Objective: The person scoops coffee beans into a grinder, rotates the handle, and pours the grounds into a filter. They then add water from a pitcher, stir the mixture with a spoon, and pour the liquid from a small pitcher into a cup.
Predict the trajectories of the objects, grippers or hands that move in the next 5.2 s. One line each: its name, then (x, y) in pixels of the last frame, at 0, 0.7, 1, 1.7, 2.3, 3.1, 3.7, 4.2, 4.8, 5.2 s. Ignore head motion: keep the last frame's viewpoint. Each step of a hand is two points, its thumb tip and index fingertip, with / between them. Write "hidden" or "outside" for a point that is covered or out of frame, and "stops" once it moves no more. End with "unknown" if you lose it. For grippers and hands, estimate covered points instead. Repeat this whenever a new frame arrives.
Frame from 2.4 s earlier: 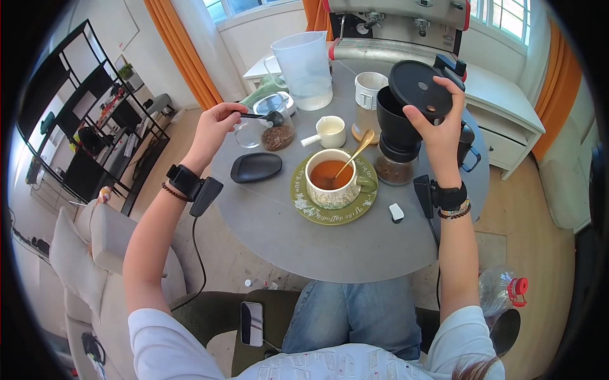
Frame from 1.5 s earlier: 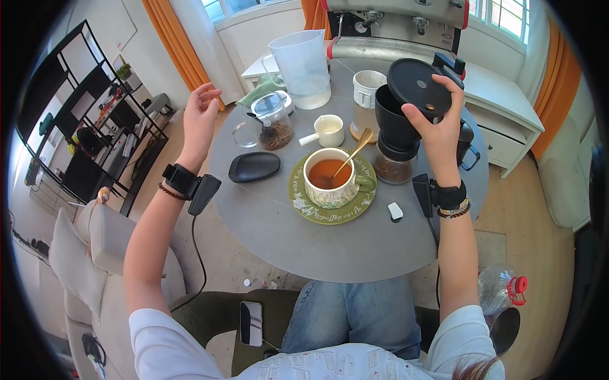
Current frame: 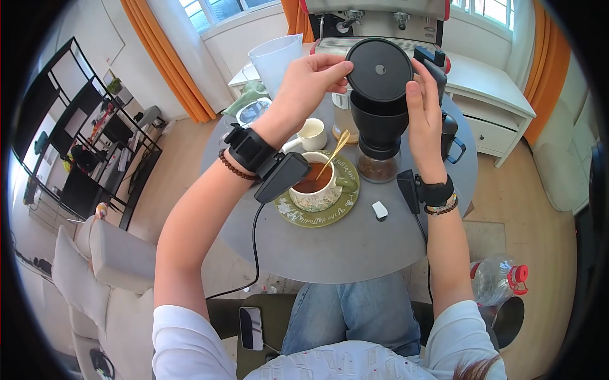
black round grinder lid: (379, 69) (384, 83) (382, 92) (376, 97) (369, 102) (358, 105) stops
black manual coffee grinder with glass base: (380, 136) (380, 136) (380, 136) (380, 136) (380, 136) (380, 136) (380, 136) (380, 136) (389, 126) (387, 130)
patterned teacup with green saucer: (315, 190) (315, 190) (315, 190) (315, 190) (315, 190) (315, 190) (302, 188) (298, 183) stops
left hand: (352, 64)/(352, 65) (358, 77)/(356, 80) (354, 85)/(350, 85) (364, 92)/(350, 76) (288, 131)/(301, 112) (389, 215)/(375, 175) (388, 214)/(369, 184) (373, 206)/(360, 175) (397, 135)/(346, 99) (390, 145)/(350, 104)
right hand: (407, 83)/(415, 61) (421, 81)/(409, 69) (421, 81)/(404, 78) (412, 85)/(397, 88) (399, 87)/(392, 93) (401, 90)/(390, 92) (402, 89)/(390, 91) (400, 90)/(391, 93) (395, 177)/(405, 174) (375, 221)/(375, 206)

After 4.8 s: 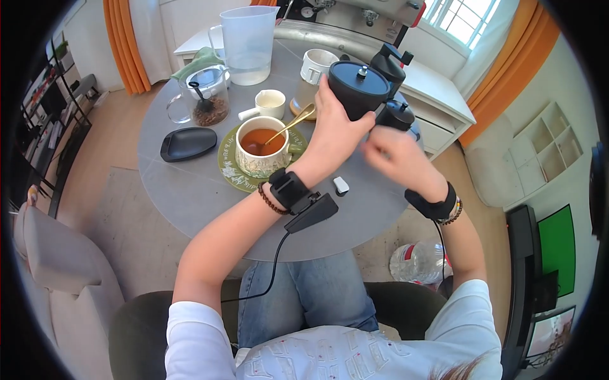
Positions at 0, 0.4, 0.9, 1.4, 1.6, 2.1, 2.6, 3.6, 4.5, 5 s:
small black and white grinder knob: (341, 186) (340, 184) (377, 59) (365, 65) (363, 67) hidden hidden (376, 78) stops
black manual coffee grinder with glass base: (354, 107) (350, 111) (356, 113) (357, 112) (357, 113) (355, 113) (356, 117) (361, 121) stops
left hand: (372, 115)/(324, 74) (360, 123)/(326, 79) (362, 130)/(327, 87) (363, 130)/(333, 93) (363, 130)/(334, 100) (370, 128)/(333, 104) (372, 129)/(343, 107) (374, 137)/(352, 108) stops
right hand: (366, 152)/(374, 151) (339, 195)/(338, 181) (389, 69)/(379, 53) (374, 66)/(363, 57) (371, 69)/(363, 60) (345, 72)/(380, 77) (365, 77)/(379, 77) (384, 83)/(380, 72) (368, 83)/(377, 76) (360, 79)/(372, 75)

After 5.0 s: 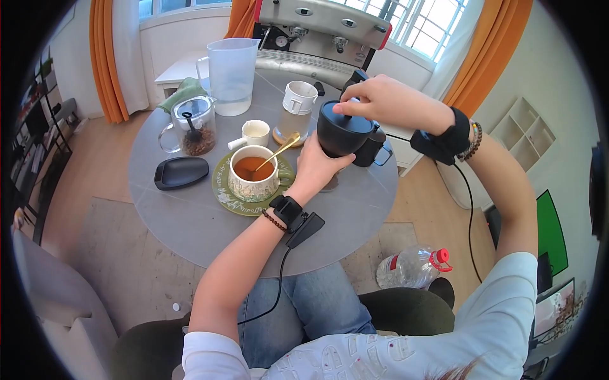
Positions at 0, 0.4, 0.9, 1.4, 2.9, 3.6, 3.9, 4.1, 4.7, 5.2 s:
right hand: (340, 109)/(349, 104) (353, 109)/(345, 104) (362, 107)/(350, 98) (365, 109)/(353, 103) (358, 92)/(367, 97) (358, 124)/(348, 100) (367, 119)/(341, 97) (365, 112)/(339, 95) (342, 104)/(362, 104) (348, 94)/(363, 117)

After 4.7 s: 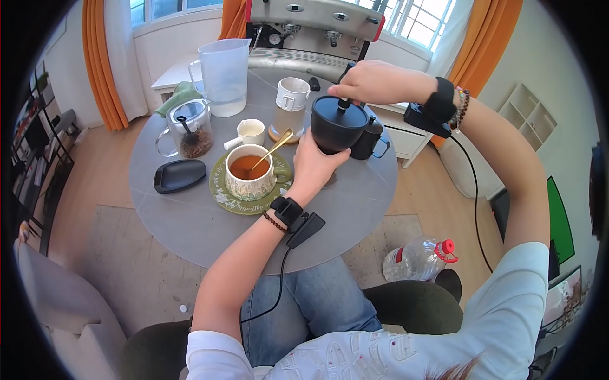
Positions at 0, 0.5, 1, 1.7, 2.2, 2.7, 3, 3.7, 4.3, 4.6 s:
right hand: (332, 97)/(354, 96) (338, 87)/(355, 109) (350, 104)/(348, 91) (337, 101)/(371, 107) (334, 93)/(371, 118) (360, 105)/(337, 96) (359, 112)/(343, 96) (331, 98)/(357, 101) (340, 111)/(336, 95) (353, 112)/(335, 89)

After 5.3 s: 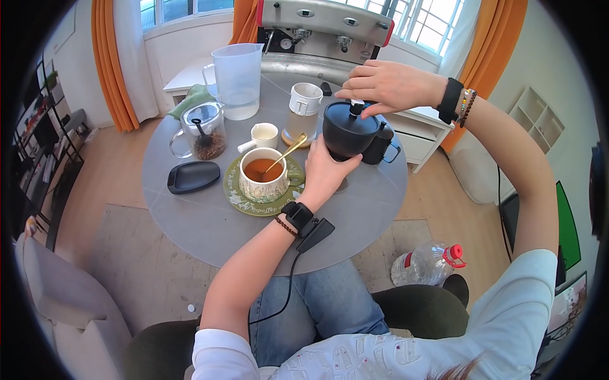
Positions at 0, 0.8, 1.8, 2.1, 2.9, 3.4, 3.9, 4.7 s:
left hand: (359, 158)/(334, 138) (359, 157)/(335, 135) (360, 157)/(336, 135) (359, 157)/(334, 137) (359, 158)/(335, 137) (363, 161)/(339, 142) (365, 161)/(340, 143) (365, 167)/(348, 136)
right hand: (365, 120)/(346, 95) (363, 118)/(351, 93) (345, 107)/(379, 112) (372, 78)/(348, 70) (369, 112)/(353, 98) (370, 128)/(369, 101) (353, 101)/(380, 116) (371, 122)/(369, 99)

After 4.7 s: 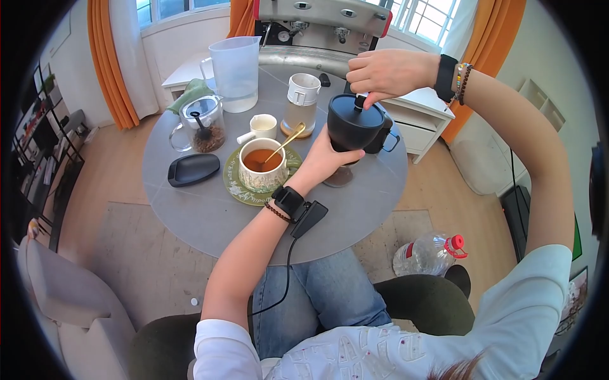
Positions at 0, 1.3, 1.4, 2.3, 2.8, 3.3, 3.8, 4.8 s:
right hand: (368, 110)/(365, 87) (372, 99)/(353, 94) (377, 106)/(355, 94) (380, 116)/(352, 98) (371, 116)/(370, 96) (362, 112)/(382, 98) (354, 87)/(381, 107) (362, 108)/(392, 106)

